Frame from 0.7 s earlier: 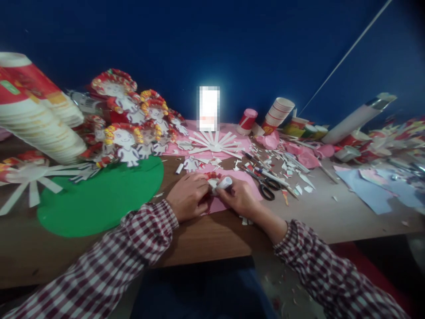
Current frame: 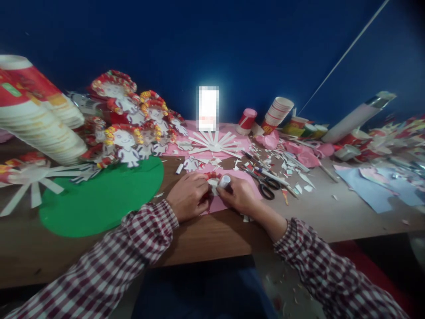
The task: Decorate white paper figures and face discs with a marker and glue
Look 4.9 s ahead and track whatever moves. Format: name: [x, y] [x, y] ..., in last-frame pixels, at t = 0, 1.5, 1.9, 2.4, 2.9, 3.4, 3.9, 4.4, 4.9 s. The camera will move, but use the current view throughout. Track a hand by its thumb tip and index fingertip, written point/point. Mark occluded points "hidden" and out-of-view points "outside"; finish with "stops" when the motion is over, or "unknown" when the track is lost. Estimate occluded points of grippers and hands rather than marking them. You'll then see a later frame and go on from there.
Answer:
white glue stick: [224, 183] [222, 184] [222, 184] [223, 184] [225, 184] [226, 179] [255, 170] [255, 183] [249, 187]
white paper body figure with red back: [246, 219] [246, 219] [246, 219] [246, 219] [246, 219] [246, 219] [246, 219] [250, 207] [246, 204]
left hand: [209, 198]/[210, 194] [209, 199]/[210, 195] [209, 198]/[211, 195] [209, 198]/[211, 195] [209, 198]/[210, 194] [209, 198]/[211, 194] [207, 197]/[217, 186] [248, 218]/[243, 213] [247, 219]/[243, 214]
right hand: [218, 188]/[221, 188] [216, 189]/[219, 189] [216, 189]/[220, 189] [217, 188]/[222, 189] [217, 189]/[222, 187] [221, 183]/[222, 182] [253, 171]/[250, 172] [250, 187]/[253, 191] [244, 191]/[247, 192]

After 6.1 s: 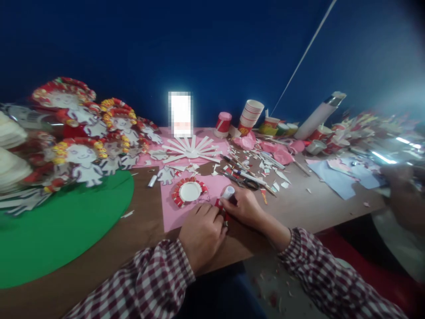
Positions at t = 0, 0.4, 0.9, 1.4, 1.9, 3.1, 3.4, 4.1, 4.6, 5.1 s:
white glue stick: [227, 193] [228, 191] [226, 193] [228, 190] [239, 176] [264, 175] [270, 176] stops
white paper body figure with red back: [221, 209] [221, 209] [221, 210] [220, 209] [225, 210] [225, 220] [228, 223] [220, 218] [220, 218] [217, 215]
left hand: [227, 227]/[223, 221] [227, 227]/[222, 222] [228, 227]/[222, 221] [228, 227]/[222, 221] [226, 227]/[224, 217] [223, 227]/[220, 216] [222, 230]/[222, 217] [189, 210]/[183, 195] [183, 209]/[182, 189] [195, 202]/[187, 194]
right hand: [221, 198]/[224, 199] [223, 197]/[229, 199] [220, 198]/[223, 198] [222, 195]/[225, 196] [237, 181]/[240, 171] [267, 177]/[265, 171] [271, 176]/[270, 167] [224, 221]/[233, 212] [220, 221]/[227, 213] [215, 222]/[226, 209]

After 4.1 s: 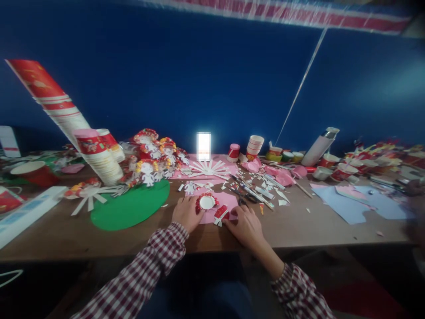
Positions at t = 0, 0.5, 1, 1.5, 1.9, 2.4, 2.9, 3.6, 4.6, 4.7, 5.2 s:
white face disc with red curled fringe: [207, 202] [206, 200] [207, 201] [208, 203] [210, 205] [215, 207] [205, 200] [193, 196] [202, 187] [204, 183] [205, 184]
white paper body figure with red back: [222, 214] [222, 214] [220, 213] [220, 216] [218, 216] [220, 216] [220, 216] [220, 216] [226, 198] [227, 186] [218, 176]
left hand: [202, 208]/[199, 198] [199, 207]/[199, 193] [206, 201]/[202, 196] [205, 202]/[199, 193] [209, 204]/[203, 194] [211, 203]/[205, 194] [203, 199]/[196, 190] [192, 194]/[184, 186] [200, 184]/[195, 177] [201, 178]/[197, 173] [201, 174]/[200, 172]
right hand: [225, 219]/[233, 215] [222, 219]/[229, 215] [219, 219]/[228, 212] [220, 213]/[218, 213] [215, 215]/[215, 218] [229, 221]/[229, 225] [226, 220]/[225, 221] [230, 226]/[234, 231] [224, 202]/[226, 200] [225, 189]/[226, 185] [217, 183]/[215, 178]

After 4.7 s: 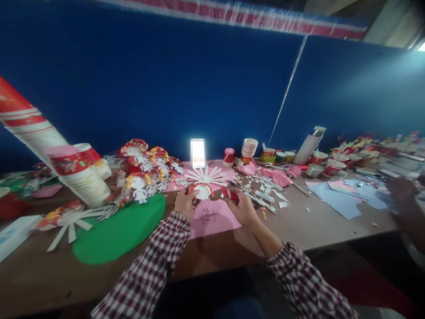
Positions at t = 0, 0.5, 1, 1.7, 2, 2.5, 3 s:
white paper body figure with red back: [229, 195] [218, 185] [220, 188] [213, 193] [210, 193] [209, 200] [209, 202]
left hand: [200, 189]/[195, 183] [199, 184]/[197, 181] [203, 183]/[204, 180] [203, 187]/[201, 184] [194, 184]/[193, 181] [200, 188]/[198, 185] [199, 189]/[197, 188]
right hand: [226, 198]/[226, 193] [217, 193]/[214, 186] [213, 192]/[213, 191] [213, 187]/[210, 193] [212, 191]/[211, 194] [207, 200]/[208, 195] [207, 201]/[205, 198]

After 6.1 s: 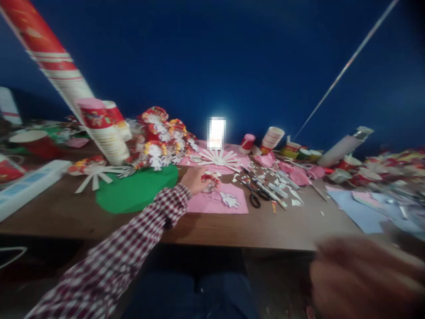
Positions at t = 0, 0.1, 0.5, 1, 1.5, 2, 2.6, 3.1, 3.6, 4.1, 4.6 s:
white glue stick: [277, 191] [275, 190] [268, 187] [257, 182] [240, 186] [236, 180] [240, 187] [234, 188] stops
left hand: [211, 179]/[213, 173] [214, 182]/[216, 175] [242, 226]/[241, 205] [243, 232]/[239, 209] [242, 233]/[238, 216] [240, 232]/[238, 215] [241, 232]/[239, 215] [241, 231]/[237, 214] [240, 232]/[237, 214] stops

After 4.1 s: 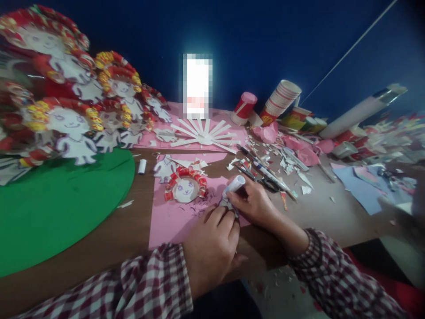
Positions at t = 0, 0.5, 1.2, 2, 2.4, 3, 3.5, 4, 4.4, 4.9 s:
white glue stick: [233, 186] [234, 185] [234, 185] [234, 188] [233, 187] [234, 186] [257, 172] [274, 166] [285, 173] [285, 173]
white paper body figure with red back: [227, 204] [228, 202] [228, 203] [227, 203] [227, 204] [227, 203] [229, 204] [230, 204] [224, 217] [223, 214]
left hand: [247, 257]/[238, 223] [247, 257]/[239, 223] [249, 260]/[238, 224] [249, 260]/[238, 223] [250, 259]/[238, 223] [250, 259]/[239, 222] [248, 257]/[238, 224] [242, 245]/[244, 219] [228, 246]/[221, 234] [228, 245]/[221, 229]
right hand: [229, 194]/[228, 188] [229, 190]/[231, 188] [230, 191]/[229, 188] [230, 193]/[228, 188] [229, 193]/[228, 188] [230, 192]/[228, 188] [250, 175]/[255, 167] [277, 170]/[277, 160] [235, 212]/[241, 208] [232, 214]/[232, 214]

